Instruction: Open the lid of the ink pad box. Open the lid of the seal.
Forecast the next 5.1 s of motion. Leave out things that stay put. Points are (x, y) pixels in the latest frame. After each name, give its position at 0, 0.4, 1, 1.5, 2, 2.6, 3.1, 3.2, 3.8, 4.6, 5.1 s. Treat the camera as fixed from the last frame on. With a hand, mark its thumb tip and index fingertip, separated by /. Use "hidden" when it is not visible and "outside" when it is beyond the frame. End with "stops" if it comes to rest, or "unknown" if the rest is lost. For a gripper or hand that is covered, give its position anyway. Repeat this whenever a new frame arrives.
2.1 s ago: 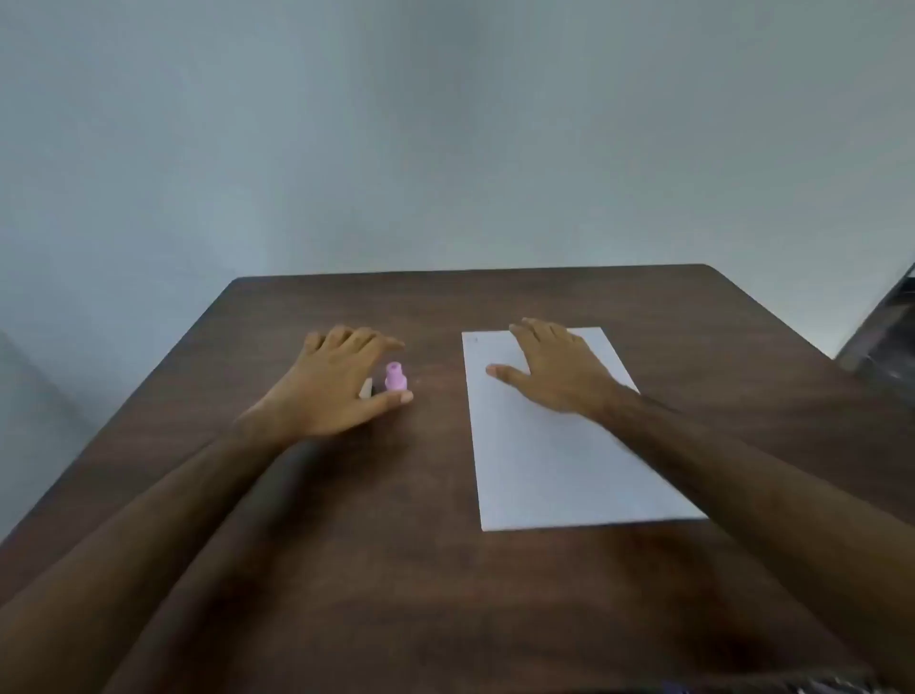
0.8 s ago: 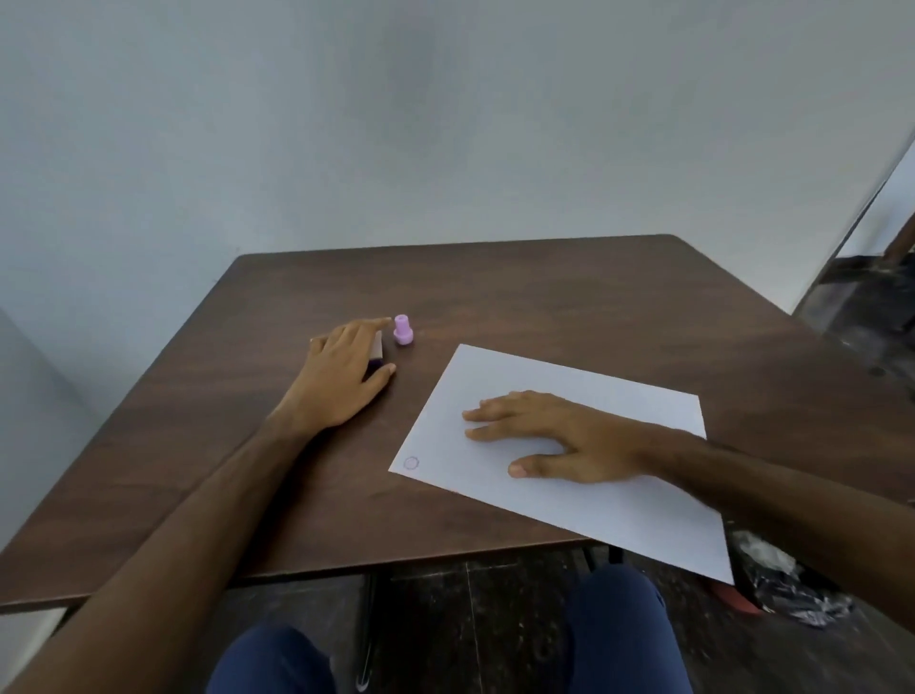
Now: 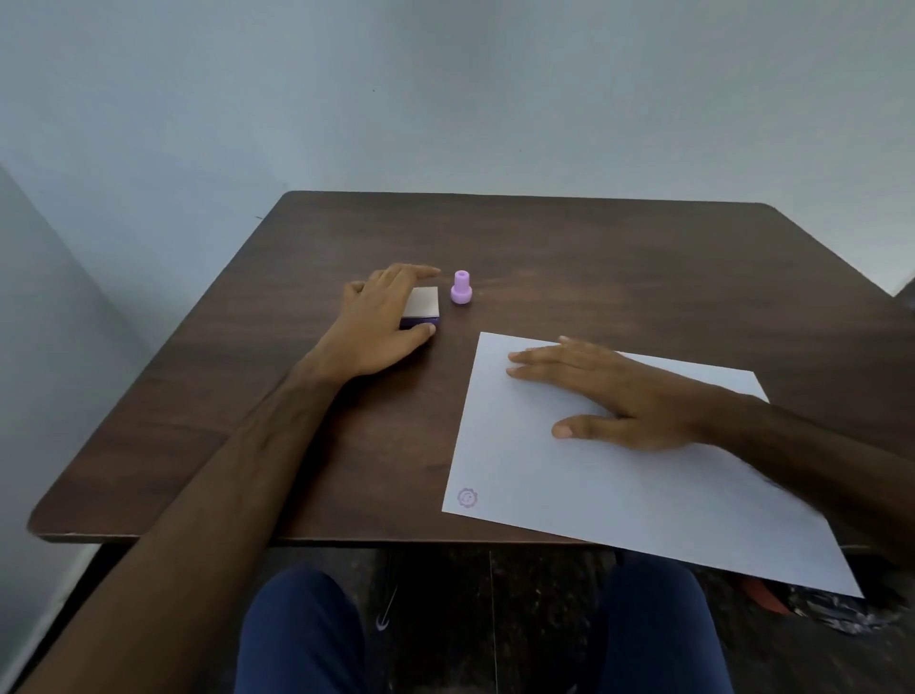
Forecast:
white paper sheet: (633, 442) (595, 445) stops
purple ink pad base: (415, 322) (412, 321) (399, 374) (400, 382) (396, 365) stops
white ink pad lid: (417, 302) (405, 303) (398, 351) (398, 356) (368, 296) (360, 306) (357, 316) (369, 313) stops
pink seal stamp: (462, 286) (462, 286) (462, 286) (462, 286) (462, 286) (462, 286) (462, 285) (462, 285) (463, 284) (427, 288) (428, 294)
left hand: (428, 321)/(436, 271) (402, 321)/(394, 264) (374, 377)/(372, 290) (372, 385)/(374, 298) (332, 289)/(350, 290) (305, 293)/(320, 282) (309, 308)/(320, 290) (309, 305)/(320, 290) (343, 276)/(356, 274) (409, 300)/(406, 273) (406, 304)/(400, 286)
right hand: (552, 419)/(516, 362) (466, 273)/(455, 240) (419, 370)/(400, 335) (418, 368)/(401, 337) (387, 279)/(383, 291) (383, 274)/(382, 283) (380, 285)/(384, 285) (386, 273)/(392, 275) (459, 277)/(461, 278) (417, 291)/(413, 280) (420, 301)/(414, 284)

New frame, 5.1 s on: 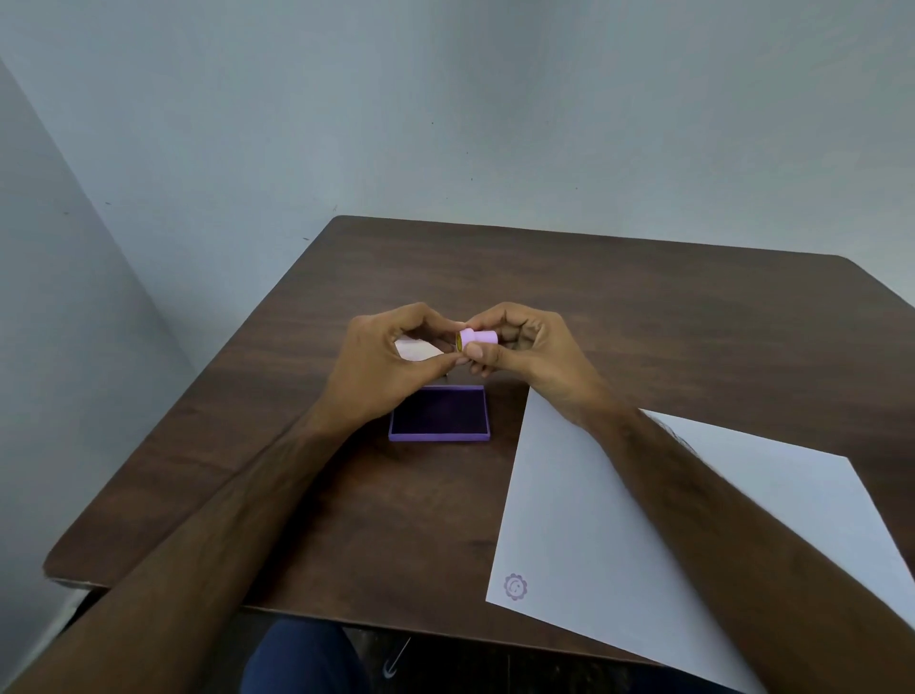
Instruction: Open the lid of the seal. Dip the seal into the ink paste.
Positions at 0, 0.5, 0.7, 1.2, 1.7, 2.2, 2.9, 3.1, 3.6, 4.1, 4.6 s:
pink seal stamp: (479, 339) (489, 324) (503, 304) (549, 288) (541, 292) (472, 341) (436, 423) stops
round pink seal cap: (460, 342) (449, 329) (451, 331) (470, 341) (478, 351) stops
left hand: (456, 351)/(451, 330) (452, 340)/(436, 322) (456, 343)/(440, 320) (466, 348)/(481, 331) (465, 336)/(478, 313) (450, 441)/(450, 338) (445, 440)/(437, 321) stops
right hand: (471, 349)/(465, 329) (480, 338)/(475, 317) (501, 314)/(493, 298) (529, 293)/(529, 281) (525, 297)/(522, 286) (478, 324)/(473, 327) (444, 412)/(452, 410) (442, 414)/(449, 410) (434, 413)/(433, 392) (444, 414)/(449, 412) (435, 418)/(434, 406)

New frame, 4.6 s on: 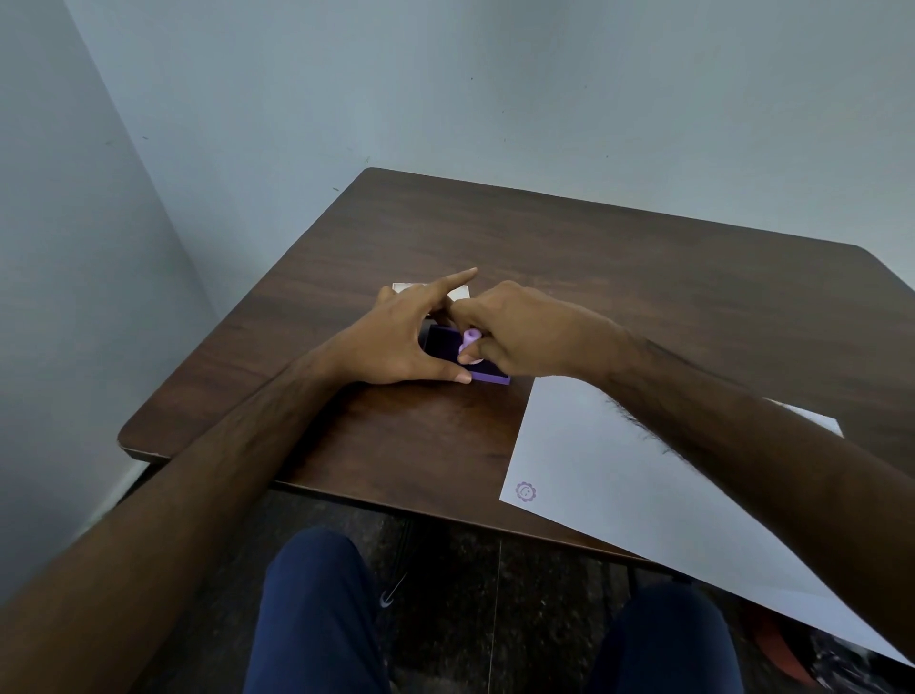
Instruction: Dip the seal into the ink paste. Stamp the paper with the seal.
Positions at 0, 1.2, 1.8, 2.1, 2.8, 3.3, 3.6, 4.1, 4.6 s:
white paper sheet: (678, 468) (678, 468) (678, 468) (678, 468) (678, 468) (678, 468) (678, 468) (678, 468) (705, 529)
pink seal stamp: (470, 343) (483, 319) (561, 301) (571, 377) (542, 457) (538, 455) (537, 456) (530, 462) (530, 463)
left hand: (468, 375)/(469, 267) (470, 375)/(477, 271) (471, 337)/(483, 281) (523, 402)/(538, 377) (524, 421)/(538, 401) (523, 418)/(537, 400) (523, 418)/(535, 399) (520, 413)/(540, 397) (528, 423)/(553, 417)
right hand: (461, 352)/(461, 342) (476, 323)/(487, 320) (569, 303)/(549, 308) (590, 375)/(558, 368) (542, 464)/(535, 447) (539, 458)/(535, 449) (536, 460)/(534, 451) (555, 464)/(532, 462) (550, 469)/(533, 465)

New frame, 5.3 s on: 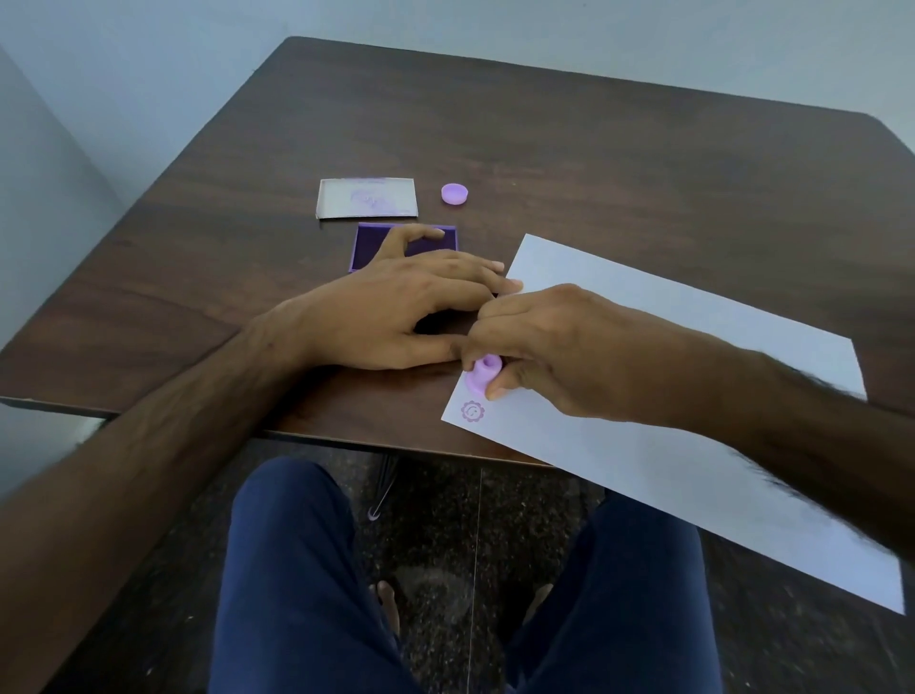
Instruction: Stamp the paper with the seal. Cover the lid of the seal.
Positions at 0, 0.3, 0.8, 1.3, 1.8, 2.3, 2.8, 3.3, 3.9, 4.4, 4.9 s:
pink seal stamp: (483, 375) (484, 373) (510, 301) (527, 174) (543, 170) (553, 162) (553, 166) (534, 172) (559, 145) (557, 148) (550, 156)
round pink seal cap: (455, 193) (455, 193) (455, 193) (455, 193) (455, 193) (457, 189) (493, 160) (512, 134) (518, 144) (523, 149) (525, 157)
left hand: (476, 339)/(502, 311) (478, 338)/(503, 313) (486, 340)/(505, 316) (486, 335)/(512, 300) (433, 134)/(443, 125) (476, 187)/(477, 177) (499, 145)/(515, 137) (504, 116)/(510, 120) (510, 142)/(522, 116) (514, 150)/(519, 101) (517, 158)/(519, 111)
right hand: (502, 374)/(490, 374) (490, 373)/(482, 371) (513, 316)/(504, 299) (539, 181)/(522, 182) (551, 172)/(542, 185) (561, 163)/(540, 182) (559, 162)/(535, 181) (537, 182)/(520, 172) (561, 159)/(558, 144) (546, 154)/(559, 144) (538, 167)/(549, 150)

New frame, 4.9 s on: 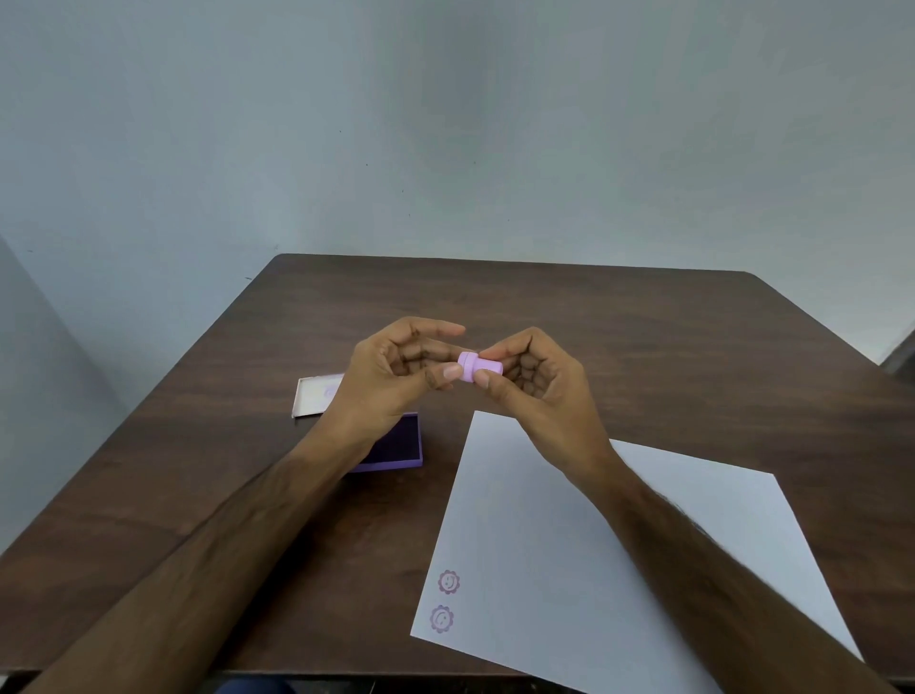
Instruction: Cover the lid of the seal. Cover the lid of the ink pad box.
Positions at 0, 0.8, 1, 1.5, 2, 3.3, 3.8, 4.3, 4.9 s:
white ink pad lid: (317, 395) (317, 395) (317, 395) (317, 395) (317, 395) (348, 355) (363, 457) stops
pink seal stamp: (483, 368) (479, 373) (471, 358) (428, 355) hidden (430, 356) stops
round pink seal cap: (465, 366) (463, 381) (456, 368) (424, 369) hidden hidden hidden hidden hidden
left hand: (459, 367)/(457, 329) (472, 394)/(475, 346) (412, 340)/(419, 326) (323, 332)/(334, 337) (282, 324)/(289, 327) (312, 357)/(310, 327) (308, 457)/(329, 448) (322, 474)/(347, 450) (361, 481)/(352, 377)
right hand: (476, 373)/(484, 357) (475, 379)/(477, 351) (460, 370)/(469, 338) (420, 352)/(424, 347) (392, 349)/(381, 339) (418, 340)/(410, 322) (433, 465)/(418, 450) (438, 455)/(413, 453) (402, 472)/(385, 443)

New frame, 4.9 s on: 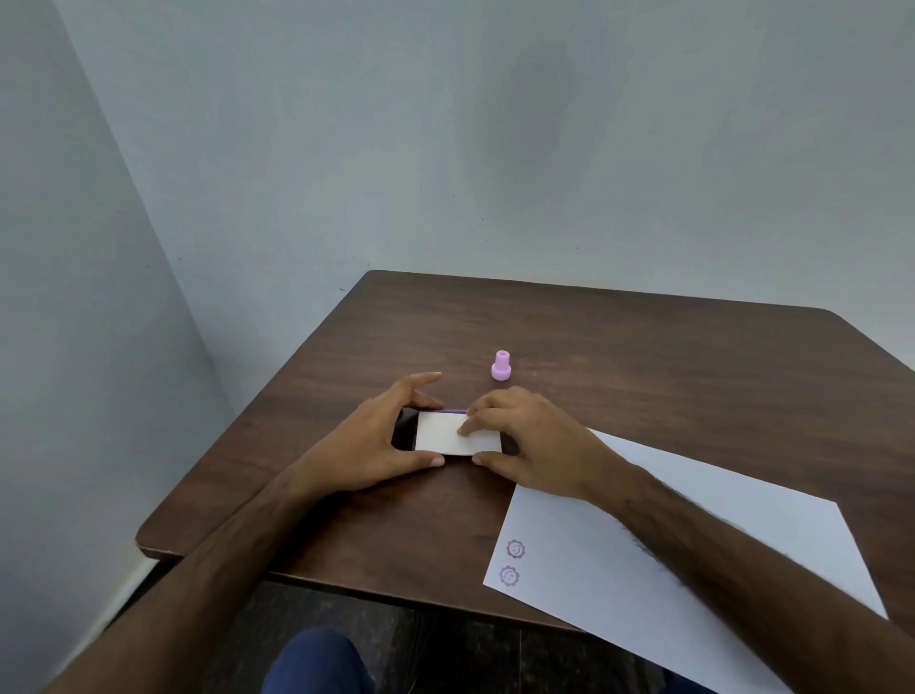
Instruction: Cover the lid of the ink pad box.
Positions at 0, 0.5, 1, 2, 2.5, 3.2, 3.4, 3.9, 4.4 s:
white paper sheet: (676, 555) (676, 555) (676, 555) (676, 555) (676, 555) (676, 555) (674, 551) (672, 495) (643, 430)
left hand: (442, 461)/(440, 374) (438, 453)/(444, 385) (437, 454)/(447, 414) (428, 447)/(440, 412) (426, 441)/(441, 405) (461, 443)/(472, 412) (527, 458)/(543, 445) (601, 447)/(588, 418) (596, 380)/(577, 340)
right hand: (477, 457)/(464, 432) (479, 439)/(461, 418) (476, 451)/(456, 427) (471, 448)/(453, 413) (473, 448)/(473, 396) (590, 460)/(569, 443) (626, 495)/(593, 455) (690, 435)/(698, 407) (651, 377)/(658, 354)

